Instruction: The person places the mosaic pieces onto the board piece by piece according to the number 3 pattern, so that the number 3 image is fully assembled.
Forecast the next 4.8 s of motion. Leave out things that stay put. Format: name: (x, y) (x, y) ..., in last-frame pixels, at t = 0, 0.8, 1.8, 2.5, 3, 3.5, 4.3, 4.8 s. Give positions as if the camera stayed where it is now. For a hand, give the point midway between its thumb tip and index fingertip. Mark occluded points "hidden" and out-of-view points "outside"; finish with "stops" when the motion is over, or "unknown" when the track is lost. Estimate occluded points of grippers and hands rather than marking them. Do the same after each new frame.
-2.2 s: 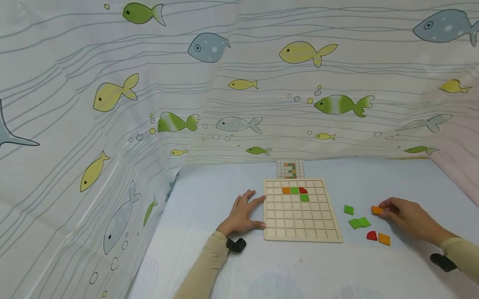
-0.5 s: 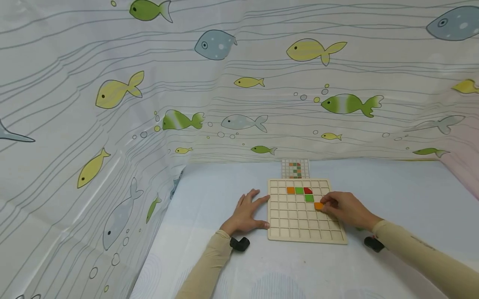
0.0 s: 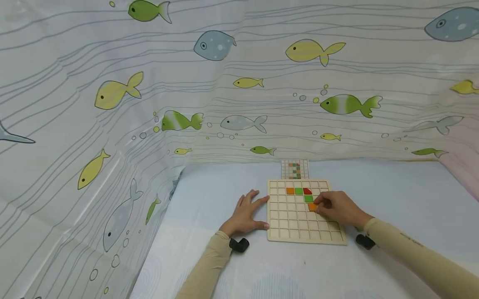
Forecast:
green square mosaic tile: (354, 212) (354, 212) (354, 212) (354, 212) (355, 212) (354, 210) (350, 208) (339, 204)
right hand: (312, 209) (309, 210) (309, 209) (348, 212) (357, 216) (355, 215) (351, 210) (341, 207)

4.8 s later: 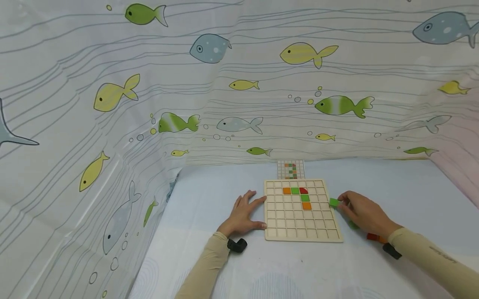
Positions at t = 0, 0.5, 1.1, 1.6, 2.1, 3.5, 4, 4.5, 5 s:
green square mosaic tile: (335, 203) (320, 201) (304, 204) (299, 205) stops
right hand: (336, 205) (320, 203) (305, 206) (300, 207) (297, 208) (325, 207) (345, 221) (349, 227) (352, 229)

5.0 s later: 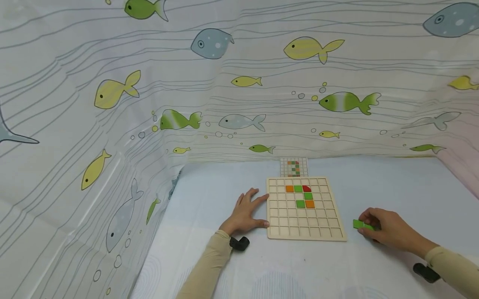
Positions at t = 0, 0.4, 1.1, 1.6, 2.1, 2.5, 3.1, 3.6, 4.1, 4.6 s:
green square mosaic tile: (358, 224) (357, 220) (340, 212) (325, 208) (315, 210) (310, 212) stops
right hand: (356, 229) (356, 223) (339, 214) (323, 210) (312, 211) (308, 214) (309, 216) (309, 216) (314, 213) (356, 218)

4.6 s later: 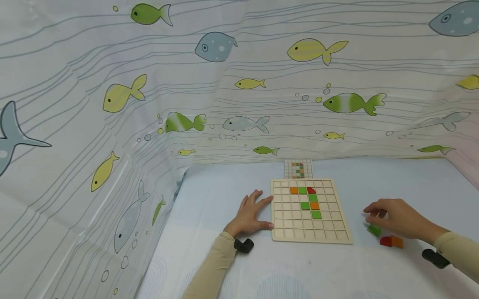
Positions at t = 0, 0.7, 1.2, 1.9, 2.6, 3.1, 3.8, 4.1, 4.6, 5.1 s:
red quarter-circle mosaic tile: (385, 242) (383, 241) (376, 240) (375, 242) (373, 241) (353, 228) (326, 223) (321, 223) (318, 222) (317, 222)
right hand: (361, 220) (379, 244) (370, 244) (372, 249) (372, 246) (351, 234) (322, 230) (318, 229) stops

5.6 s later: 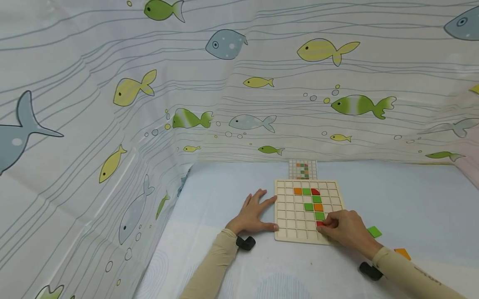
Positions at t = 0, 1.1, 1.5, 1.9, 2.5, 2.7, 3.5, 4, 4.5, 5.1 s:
green square mosaic tile: (374, 232) (374, 232) (374, 232) (374, 231) (374, 231) (373, 231) (345, 223) (327, 221) (314, 225) (311, 225)
right hand: (318, 231) (369, 219) (376, 227) (372, 235) (373, 234) (372, 233) (345, 226) (324, 225) (311, 228) (309, 228)

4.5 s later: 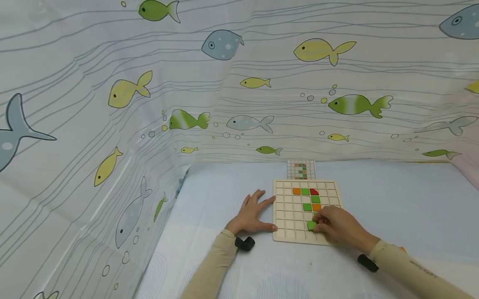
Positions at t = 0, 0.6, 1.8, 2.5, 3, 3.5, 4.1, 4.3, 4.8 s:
orange square mosaic tile: (403, 249) (403, 249) (403, 249) (403, 249) (403, 249) (401, 250) (402, 252) (399, 249) (387, 241)
right hand: (310, 228) (308, 228) (307, 228) (349, 230) (381, 243) (390, 249) (401, 255) (400, 251) (388, 242)

